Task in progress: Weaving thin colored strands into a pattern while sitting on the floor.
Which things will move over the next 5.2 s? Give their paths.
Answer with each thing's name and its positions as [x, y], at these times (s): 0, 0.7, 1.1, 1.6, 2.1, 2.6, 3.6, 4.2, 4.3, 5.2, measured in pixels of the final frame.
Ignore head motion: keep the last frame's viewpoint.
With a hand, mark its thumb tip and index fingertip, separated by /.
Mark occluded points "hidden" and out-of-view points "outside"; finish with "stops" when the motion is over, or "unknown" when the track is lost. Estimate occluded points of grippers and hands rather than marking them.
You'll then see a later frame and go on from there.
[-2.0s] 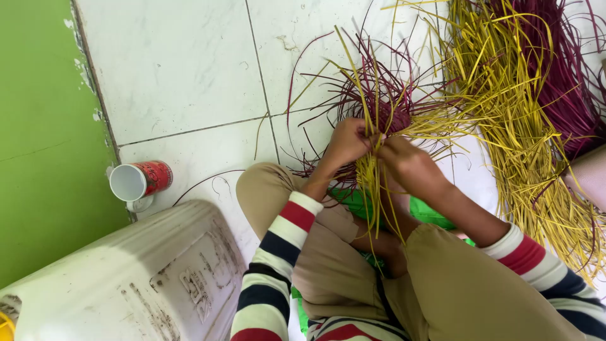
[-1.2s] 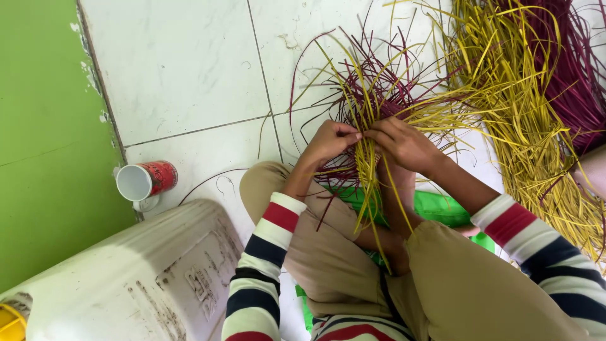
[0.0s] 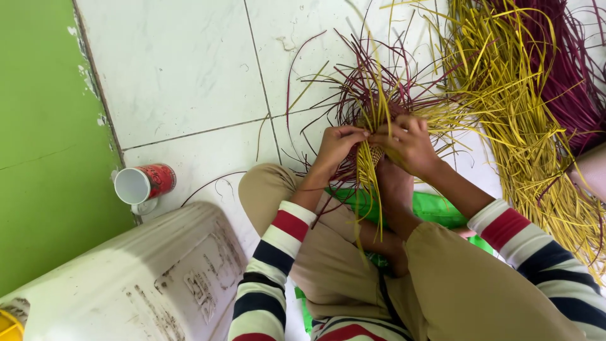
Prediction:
left hand: [366, 131]/[367, 131] [370, 132]/[369, 137] [379, 134]/[374, 135] [377, 131]/[376, 133] [378, 136]/[377, 136] [380, 134]/[383, 129] [374, 136]/[375, 130] [382, 138]/[378, 133] [384, 137]/[384, 128] [381, 135]/[376, 122]
right hand: [378, 142]/[372, 139] [379, 144]/[388, 144] [375, 123]/[388, 120] [384, 133]/[386, 124] [387, 130]/[391, 130] [384, 131]/[390, 123] [388, 130]/[395, 130] [380, 165]/[353, 170] [376, 148]/[361, 143] [391, 132]/[387, 126]

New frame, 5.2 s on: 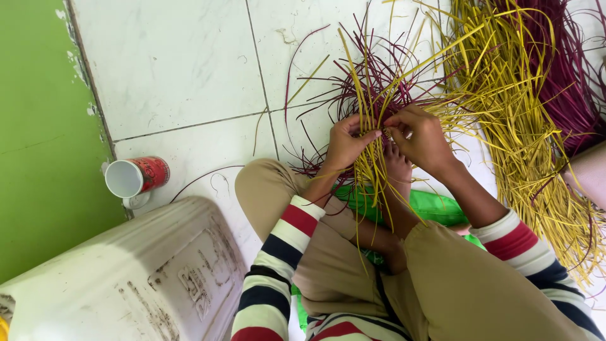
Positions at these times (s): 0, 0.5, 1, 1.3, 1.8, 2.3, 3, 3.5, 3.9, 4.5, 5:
left hand: [382, 132]/[376, 119] [381, 132]/[377, 118] [387, 132]/[385, 129] [375, 140]/[369, 134] [358, 129]/[359, 128] [364, 131]/[364, 130] [369, 132]/[370, 131] [378, 131]/[373, 127] [371, 132]/[374, 129] [375, 127]/[374, 132] [381, 130]/[375, 135]
right hand: [392, 130]/[388, 123] [385, 136]/[382, 127] [354, 149]/[352, 144] [349, 153]/[346, 150] [375, 140]/[369, 127] [366, 127]/[373, 123] [370, 124]/[377, 117] [389, 119]/[388, 123] [389, 144]/[383, 144] [384, 141]/[386, 139] [386, 125]/[391, 114]

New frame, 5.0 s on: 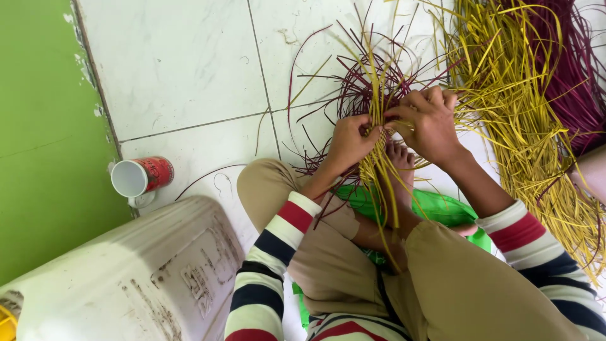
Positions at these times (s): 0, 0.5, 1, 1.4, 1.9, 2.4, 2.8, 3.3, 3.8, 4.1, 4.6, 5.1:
yellow and maroon woven piece: [378, 126] [379, 127] [380, 128] [377, 127] [377, 127] [382, 125] [401, 73] [391, 102] [391, 108] [392, 115] [375, 126] [381, 125]
left hand: [382, 129]/[376, 134] [379, 124]/[379, 124] [383, 125]/[383, 126] [384, 125]/[384, 123] [381, 126]/[379, 124] [402, 128]/[386, 128] [398, 76]/[390, 94] [393, 128]/[386, 128] [383, 137]/[380, 133] [387, 148]/[384, 145] [363, 144]/[362, 136] [384, 132]/[380, 121]
right hand: [387, 124]/[392, 114] [390, 132]/[393, 134] [384, 120]/[389, 117] [383, 128]/[390, 125] [381, 160]/[381, 166] [363, 155]/[391, 163] [376, 126]/[405, 109] [416, 155]/[417, 150] [401, 138]/[402, 141] [403, 141]/[408, 152] [371, 157]/[380, 163] [389, 131]/[388, 128]

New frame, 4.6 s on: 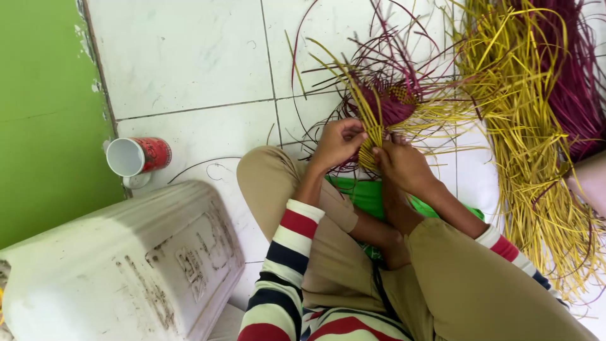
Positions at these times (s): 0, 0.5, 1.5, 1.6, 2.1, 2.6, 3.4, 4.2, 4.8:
yellow and maroon woven piece: [383, 118] [388, 118] [400, 110] [397, 109] [386, 121] [383, 121] [382, 129] stops
left hand: [369, 136]/[368, 128] [390, 125]/[387, 115] [374, 127]/[373, 130] [367, 124]/[365, 126] [369, 130]/[360, 132] [378, 129]/[371, 134] [374, 134]/[373, 132] stops
right hand: [376, 150]/[383, 157] [396, 124]/[396, 121] [350, 128]/[345, 120] [342, 125]/[336, 125] [403, 125]/[399, 119] [398, 124]/[393, 105] [395, 137]/[399, 135] [383, 137]/[381, 130] [375, 136]/[374, 131]

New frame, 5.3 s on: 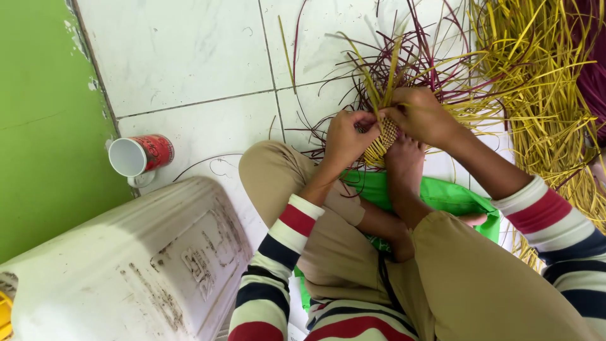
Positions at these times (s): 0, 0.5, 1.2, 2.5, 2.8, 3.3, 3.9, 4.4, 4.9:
left hand: [383, 125]/[377, 121] [381, 123]/[381, 124] [384, 126]/[385, 125] [386, 121]/[384, 126] [390, 128]/[386, 122] [389, 121]/[389, 120] [394, 117]/[392, 116] [391, 121]/[393, 118] [392, 124]/[395, 117]
right hand: [383, 112]/[393, 111] [391, 140]/[384, 134] [400, 128]/[411, 109] [397, 137]/[390, 133] [394, 114]/[392, 113] [398, 130]/[402, 132] [399, 112]/[406, 108] [404, 114]/[402, 114] [405, 113]/[395, 113]

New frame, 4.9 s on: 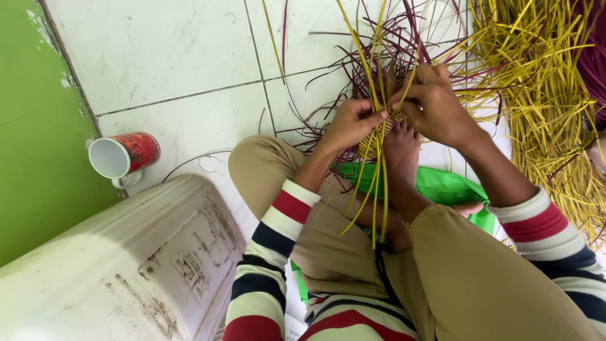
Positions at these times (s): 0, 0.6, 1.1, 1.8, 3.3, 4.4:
yellow and maroon woven piece: [385, 112] [389, 111] [387, 112] [390, 107] [402, 97] [389, 108]
left hand: [388, 115]/[391, 108] [391, 116]/[391, 111] [387, 110]/[390, 105] [391, 113]/[391, 110] [401, 119]/[393, 117] [377, 116]/[379, 115]
right hand: [402, 104]/[391, 104] [393, 95]/[400, 98] [391, 105]/[401, 99] [386, 146]/[377, 146] [349, 136]/[339, 135] [382, 112]/[388, 111]

